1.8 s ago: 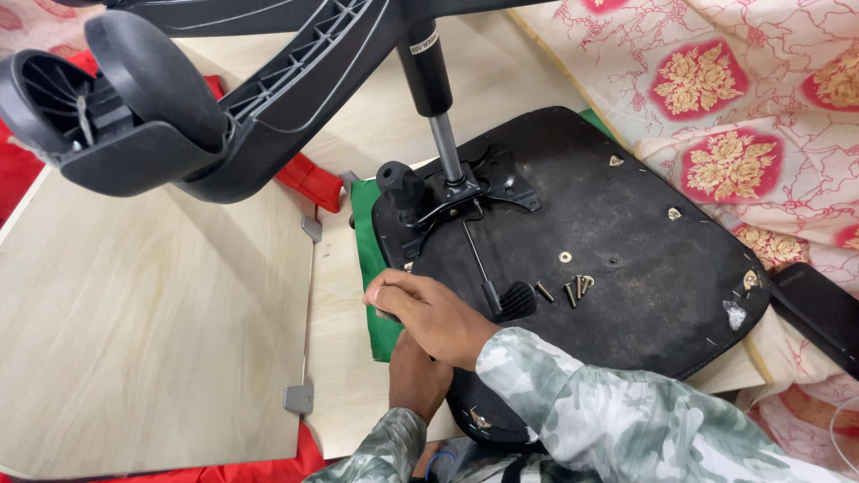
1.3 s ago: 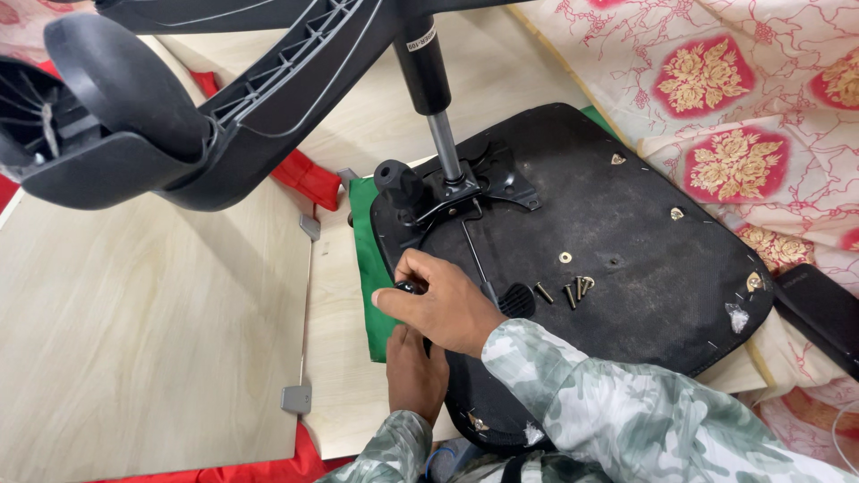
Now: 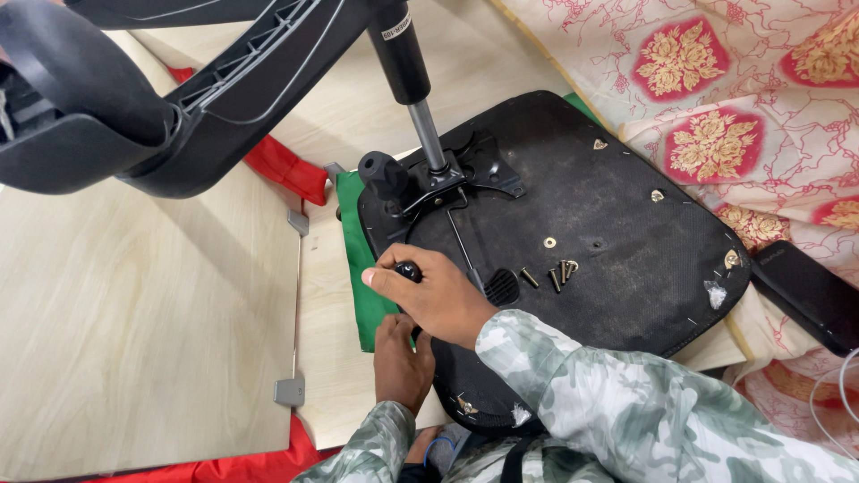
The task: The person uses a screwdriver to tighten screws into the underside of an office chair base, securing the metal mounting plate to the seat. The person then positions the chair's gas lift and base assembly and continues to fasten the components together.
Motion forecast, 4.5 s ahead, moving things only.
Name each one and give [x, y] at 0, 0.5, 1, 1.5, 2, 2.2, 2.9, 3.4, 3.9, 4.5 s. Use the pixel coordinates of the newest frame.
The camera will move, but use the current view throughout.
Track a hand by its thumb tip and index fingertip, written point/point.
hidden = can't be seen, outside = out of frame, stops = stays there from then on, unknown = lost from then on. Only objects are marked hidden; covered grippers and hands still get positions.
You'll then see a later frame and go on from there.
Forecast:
black-handled screwdriver: [408, 274] [390, 288] [373, 280] [381, 277] [384, 294] [379, 292] [386, 287] [394, 278] [394, 270] [406, 268]
right hand: [365, 276]/[377, 289] [384, 263]/[371, 277] [342, 289]/[369, 293] [345, 274]/[364, 297] [364, 273]/[373, 285] [352, 303]/[380, 296] [381, 254]/[372, 270] [367, 281]/[386, 286] [360, 258]/[371, 284] [383, 282]/[408, 268]

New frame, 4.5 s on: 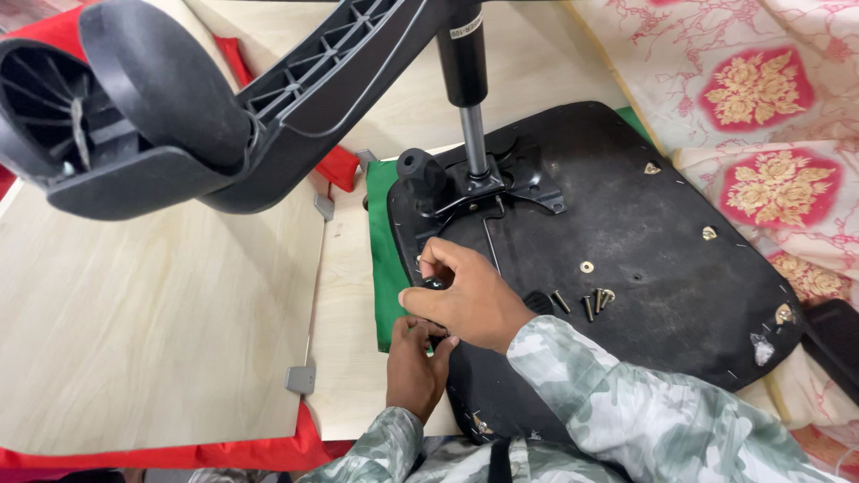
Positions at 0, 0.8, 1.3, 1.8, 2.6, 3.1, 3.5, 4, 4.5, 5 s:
black-handled screwdriver: [434, 284] [403, 297] [429, 282] [407, 293] [430, 277] [403, 282] [412, 295] [395, 290] [412, 296] [411, 305]
left hand: [454, 341]/[441, 338] [454, 337]/[437, 319] [451, 340]/[445, 322] [460, 326]/[439, 305] [453, 343]/[441, 332] [447, 334]/[442, 320] [451, 339]/[434, 311] [452, 331]/[437, 310] [447, 342]/[436, 321] [444, 341]/[429, 313]
right hand: [409, 296]/[435, 284] [388, 309]/[392, 318] [398, 291]/[401, 291] [392, 299]/[381, 299] [388, 272]/[407, 301] [377, 296]/[384, 297] [386, 304]/[395, 300] [376, 294]/[375, 303] [382, 303]/[381, 308] [377, 315]/[393, 310]

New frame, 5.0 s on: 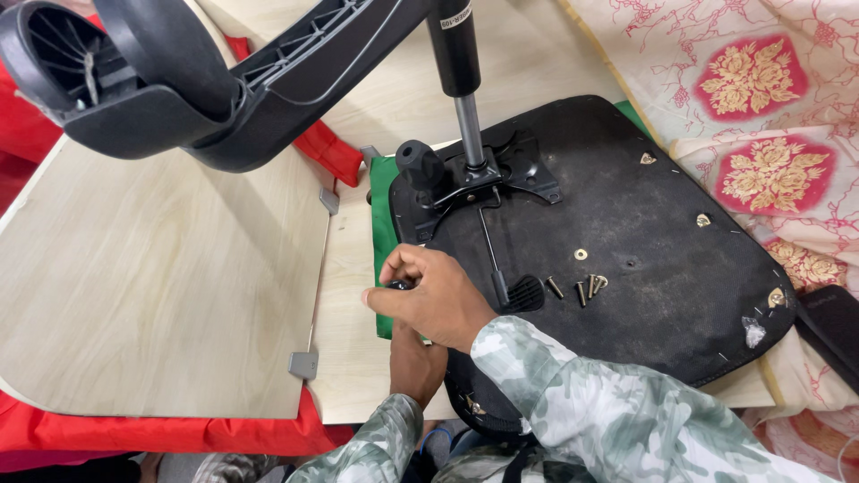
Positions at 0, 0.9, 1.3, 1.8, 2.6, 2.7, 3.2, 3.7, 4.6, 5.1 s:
black-handled screwdriver: [401, 286] [384, 265] [400, 278] [390, 271] [393, 276] [395, 265] [388, 282] [404, 259] [400, 271] [406, 266]
left hand: [440, 327]/[427, 301] [450, 336]/[438, 316] [445, 323]/[431, 304] [445, 326]/[435, 306] [436, 326]/[434, 301] [437, 329]/[436, 307] [433, 325]/[430, 296] [443, 333]/[434, 310] [444, 335]/[428, 303] [436, 333]/[436, 304]
right hand: [368, 295]/[384, 291] [365, 277]/[385, 279] [361, 280]/[370, 295] [358, 271]/[370, 289] [354, 270]/[371, 289] [369, 262]/[378, 273] [360, 289]/[394, 290] [363, 249]/[378, 278] [378, 278]/[406, 278] [371, 257]/[386, 277]

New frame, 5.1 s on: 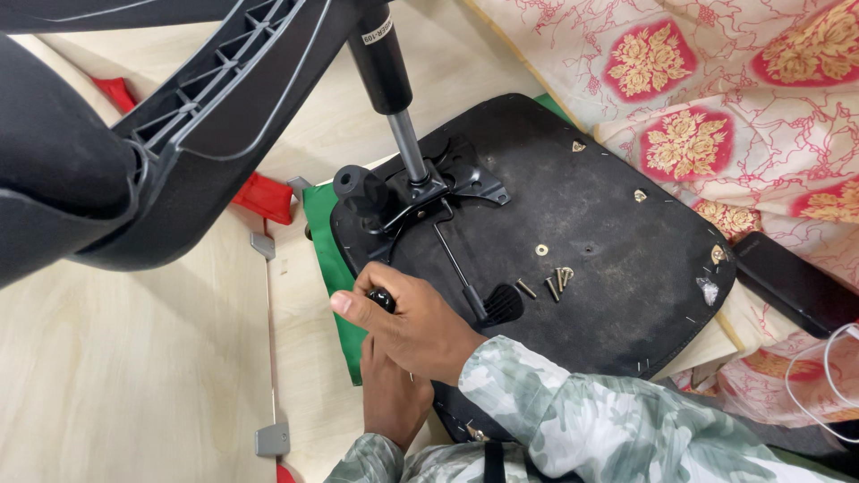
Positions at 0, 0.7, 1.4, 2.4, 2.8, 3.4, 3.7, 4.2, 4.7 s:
black-handled screwdriver: [381, 301] [403, 287] [585, 279] [582, 293] [584, 291] [586, 293] [590, 291] stops
chair base assembly with gas lift and mounting plate: [383, 75] [383, 75] [383, 75] [383, 75] [383, 75] [383, 75] [383, 75] [380, 79] [402, 75]
left hand: [421, 359]/[415, 328] [426, 357]/[416, 340] [423, 351]/[413, 348] [429, 348]/[414, 351] [427, 347]/[411, 352] [426, 352]/[417, 351] [430, 340]/[421, 317] [455, 235]/[437, 230] [453, 244]/[437, 231]
right hand: [341, 301]/[360, 318] [363, 298]/[382, 314] [616, 240]/[615, 244] [613, 249]/[610, 252] [616, 250]/[611, 252] [617, 251]/[613, 253] [620, 248]/[615, 251] [617, 248]/[614, 249] [614, 240]/[611, 239]

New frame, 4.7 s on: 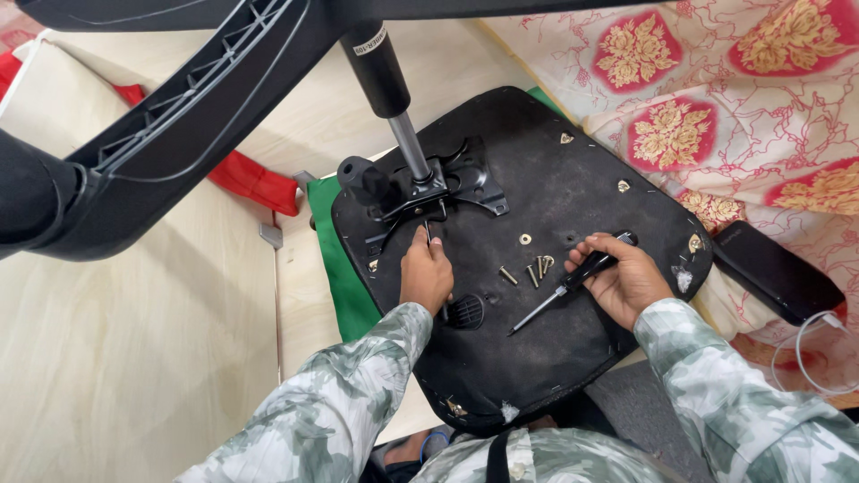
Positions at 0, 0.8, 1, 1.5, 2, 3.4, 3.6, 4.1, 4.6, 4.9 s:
black-handled screwdriver: [570, 283] [584, 272] [588, 262] [581, 271] [579, 268] [516, 216] [522, 221] [543, 222] [582, 223] [607, 224]
chair base assembly with gas lift and mounting plate: [380, 79] [410, 84] [410, 84] [410, 84] [410, 84] [462, 72] [480, 73] [532, 52] [537, 103] [520, 127]
bunch of screws and washers: [533, 270] [533, 270] [528, 272] [513, 278] [497, 285] [511, 301] stops
left hand: [435, 239]/[423, 226] [533, 248]/[508, 214] [577, 245]/[555, 210] [551, 262]/[550, 249] [521, 305]/[517, 289] [448, 274]/[454, 275] [446, 267]/[448, 271] [442, 227]/[449, 216] [435, 225]/[445, 215] [431, 227]/[436, 224]
right hand: [594, 238]/[593, 237] [604, 226]/[603, 226] [606, 226]/[604, 226] [601, 224]/[598, 225] [598, 224]/[596, 224] [514, 231]/[506, 206] [520, 234]/[516, 211] [533, 233]/[543, 208] [557, 225]/[572, 205] [587, 233]/[606, 202]

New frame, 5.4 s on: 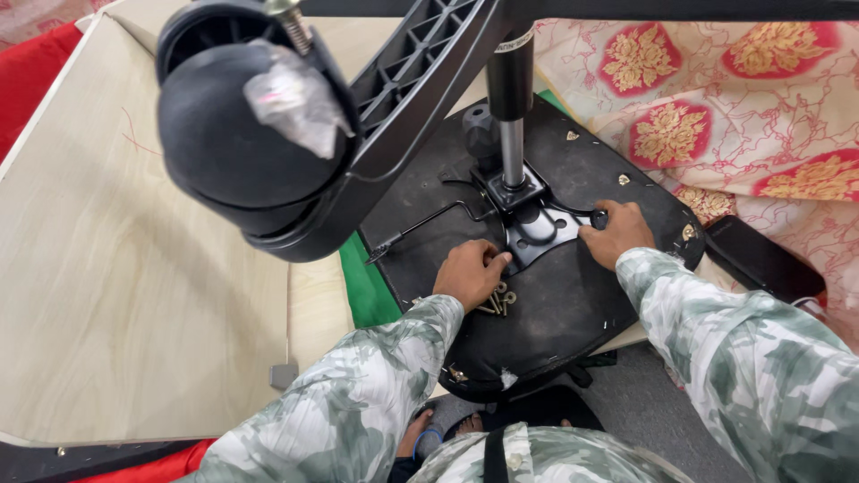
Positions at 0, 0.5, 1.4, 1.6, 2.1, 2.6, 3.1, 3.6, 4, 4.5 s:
black-handled screwdriver: [600, 220] [603, 211] [601, 215] [600, 213] [605, 207] [603, 209] [605, 209] [606, 214] [652, 267] [623, 206]
chair base assembly with gas lift and mounting plate: [510, 81] [497, 89] [491, 98] [488, 97] [483, 95] [481, 96] [478, 100] [485, 105] [482, 101] [491, 99]
left hand: [507, 253]/[493, 250] [503, 253]/[493, 253] [501, 256]/[493, 258] [501, 256]/[492, 259] [493, 259]/[487, 259] [490, 259]/[485, 262] [490, 264]/[486, 266] [492, 270]/[488, 271] [495, 266]/[488, 261] [508, 267]/[499, 265]
right hand: [582, 228]/[599, 205] [589, 218]/[595, 213] [585, 222]/[592, 222] [584, 223]/[589, 220] [584, 221]/[592, 215] [580, 223]/[592, 218] [582, 223]/[589, 215] [588, 228]/[588, 222] [596, 215]/[597, 215] [595, 218]/[609, 225]

